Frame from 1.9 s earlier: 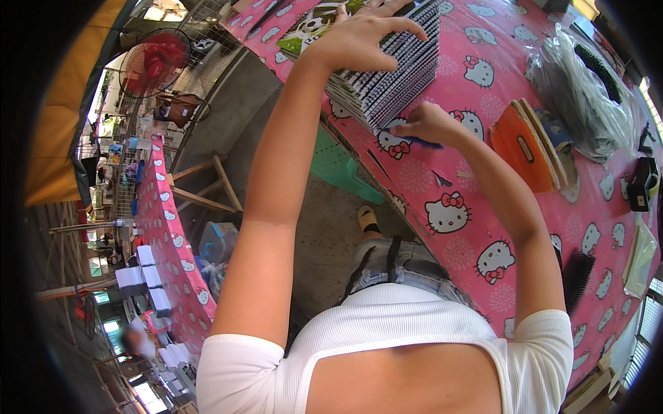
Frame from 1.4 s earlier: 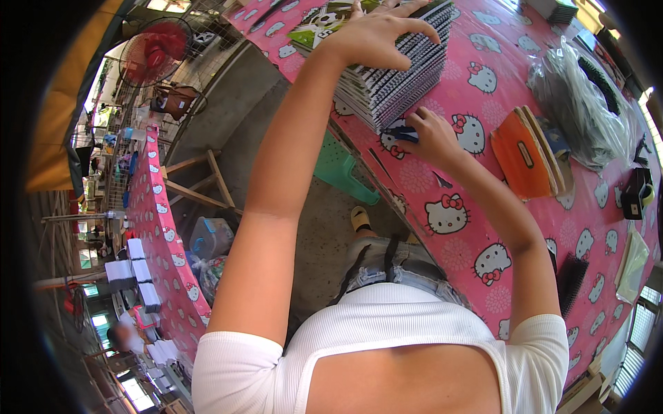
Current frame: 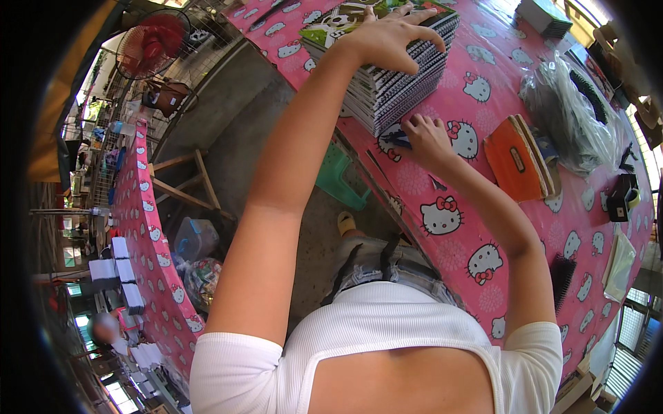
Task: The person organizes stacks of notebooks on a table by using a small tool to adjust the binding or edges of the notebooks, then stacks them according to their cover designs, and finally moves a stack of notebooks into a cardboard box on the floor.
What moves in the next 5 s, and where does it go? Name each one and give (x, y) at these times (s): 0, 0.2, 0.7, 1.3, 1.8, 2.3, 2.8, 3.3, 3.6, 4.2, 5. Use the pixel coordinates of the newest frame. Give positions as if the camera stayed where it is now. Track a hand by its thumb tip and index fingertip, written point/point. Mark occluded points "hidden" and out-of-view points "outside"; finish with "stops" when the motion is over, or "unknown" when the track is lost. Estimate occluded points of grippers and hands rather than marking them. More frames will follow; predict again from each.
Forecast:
green soccer notebook stack: (381, 48) (381, 48) (381, 48) (372, 37) (391, 40) (397, 40) (406, 40) (415, 56) (406, 56) outside outside
red baseball notebook stack: (387, 108) (387, 108) (387, 108) (366, 108) (378, 118) (387, 126) stops
blue-handled pliers: (396, 139) (399, 140) (440, 177) (446, 182) stops
left hand: (406, 64)/(440, 46) (406, 66)/(444, 42) (428, 25)/(417, 2) (289, 20)/(304, 35) (345, 13)/(371, 33) (350, 16)/(380, 33) (369, 26)/(389, 42) (385, 20)/(408, 42) (373, 28)/(401, 44) outside outside
right hand: (397, 148)/(406, 126) (389, 141)/(397, 128) (429, 181)/(450, 160) (411, 68)/(383, 96) (461, 89)/(419, 103) (474, 55)/(430, 61) (446, 48)/(427, 56) (473, 62)/(443, 67) (450, 73)/(439, 70) outside outside

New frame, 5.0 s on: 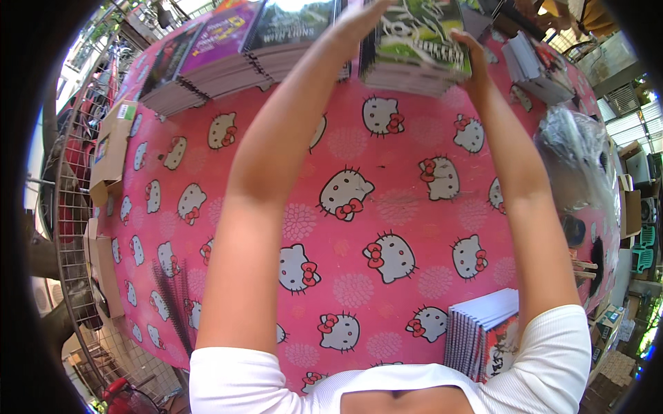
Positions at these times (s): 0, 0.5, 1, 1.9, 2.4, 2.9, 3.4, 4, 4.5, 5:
green soccer notebook stack: (416, 41) (398, 37) stops
red baseball notebook stack: (487, 336) (487, 336) (479, 328) (484, 314) (508, 100) (487, 66) (495, 72) (501, 82) (479, 60) (483, 63)
left hand: (398, 1)/(394, 6) (372, 166)/(355, 131) (470, 358)/(437, 318) (471, 338)/(460, 304) (500, 101)/(480, 79) (474, 90)/(451, 90) (483, 93)/(454, 86) (493, 107)/(459, 97) (471, 81)/(457, 83) (475, 83)/(447, 86)
right hand: (455, 34)/(439, 33) (462, 34)/(465, 43) (544, 326)/(498, 321) (512, 329)/(502, 309) (537, 109)/(514, 99) (512, 63)/(493, 63) (521, 70)/(497, 64) (531, 93)/(509, 82) (506, 59)/(485, 57) (514, 59)/(500, 64)

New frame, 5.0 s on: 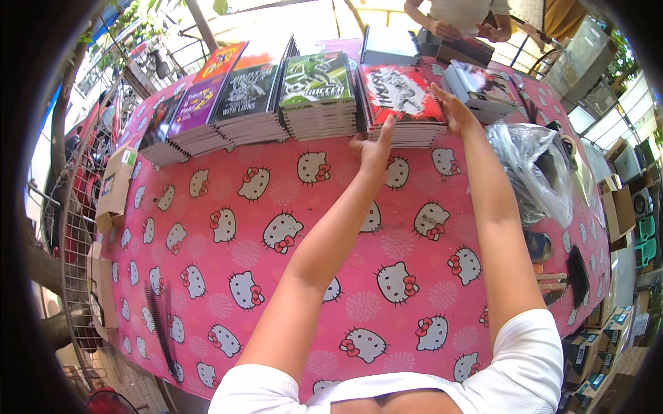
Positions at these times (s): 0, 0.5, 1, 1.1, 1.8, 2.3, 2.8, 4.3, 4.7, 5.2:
blue-handled pliers: (508, 334) (508, 334) (508, 332) (511, 334) (554, 321) (554, 321) hidden hidden hidden hidden
orange cardboard stand: (550, 283) (550, 283) (533, 276) (528, 286) (523, 317) stops
blue slipper: (538, 246) (538, 246) (538, 246) (538, 246) (505, 236) (532, 262) (556, 289) stops
left hand: (392, 122)/(376, 130) (428, 303)/(419, 287) (525, 264)/(533, 241) (519, 272)/(522, 252) (508, 235)/(507, 215) (610, 268)/(613, 251) unknown
right hand: (432, 89)/(425, 97) (450, 346)/(456, 322) (496, 345)/(504, 335) (501, 341)/(505, 334) (565, 290)/(581, 261) (593, 308)/(599, 303) (601, 312)/(601, 307) (608, 218)/(601, 218) (597, 229)/(591, 225) (596, 229)/(591, 224)

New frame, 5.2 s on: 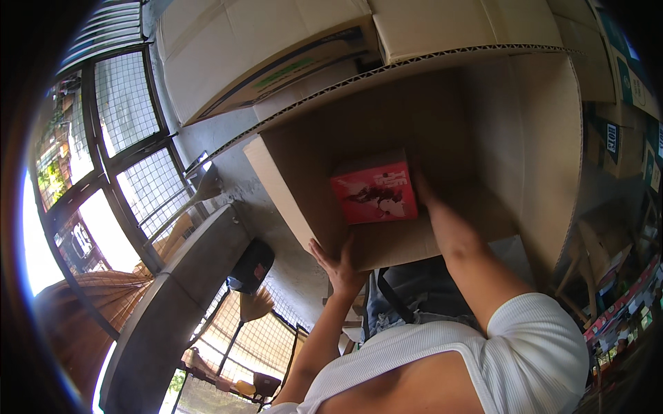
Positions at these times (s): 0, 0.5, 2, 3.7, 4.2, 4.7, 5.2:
pink tennis notebook stack: (375, 191) (384, 188) (543, 388) (486, 404) (452, 413) (441, 402) (436, 405)
left hand: (373, 263)/(352, 233) (369, 187)/(365, 182) (545, 383)/(550, 363) (490, 407)/(486, 400) outside (434, 412)/(432, 408) (435, 411)/(429, 412)
right hand: (426, 152)/(405, 157) (434, 140)/(414, 147) (552, 366)/(549, 342) (477, 406)/(476, 404) outside (433, 411)/(431, 406) outside/(467, 413)

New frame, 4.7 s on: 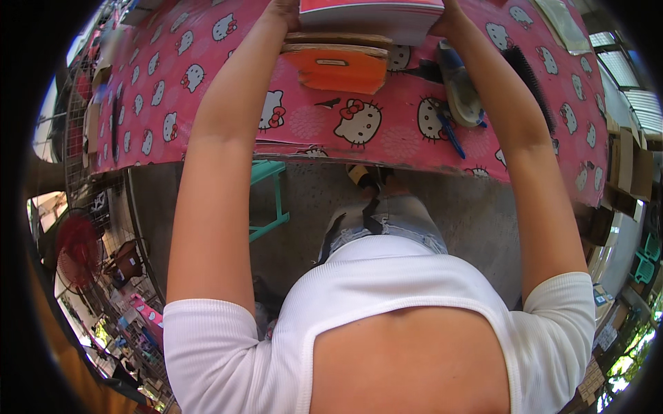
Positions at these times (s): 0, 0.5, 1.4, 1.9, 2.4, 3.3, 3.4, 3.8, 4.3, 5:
pink tennis notebook stack: (371, 17) outside outside hidden hidden hidden hidden hidden hidden hidden
large open cardboard box: (631, 167) (631, 167) (631, 167) (631, 167) (631, 167) (631, 180) (632, 182) (631, 183) (632, 184) (620, 162)
left hand: outside outside (628, 255)/(630, 245) (643, 234)/(642, 227) (643, 211)/(641, 198) (631, 204)/(629, 203) (631, 208)/(629, 206) (630, 208)/(628, 206) (630, 209)/(628, 207) (611, 168)/(613, 168)
right hand: outside (578, 157)/(576, 132) (559, 281)/(563, 267) (518, 301)/(510, 301) (560, 280)/(555, 281) (582, 244)/(575, 248) (576, 242)/(569, 246) (567, 230)/(564, 230) (573, 241)/(566, 243) (566, 236)/(558, 237)

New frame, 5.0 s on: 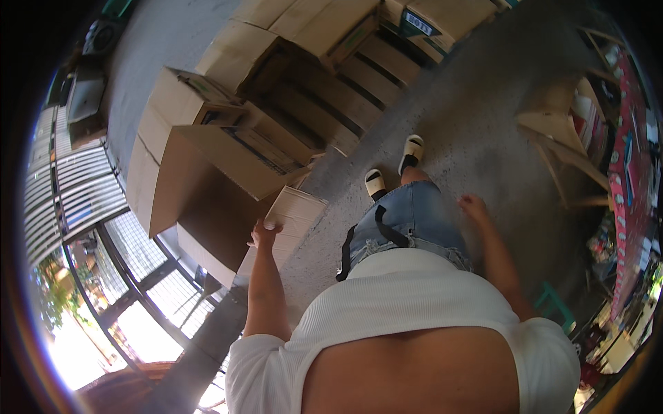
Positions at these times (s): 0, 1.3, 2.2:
large open cardboard box: (226, 205) (368, 69) (404, 53)
left hand: (282, 228)/(262, 214) (426, 88)/(426, 66) (416, 97)/(412, 97)
right hand: (457, 200)/(461, 198) (509, 219)/(507, 222) (476, 211)/(474, 214)

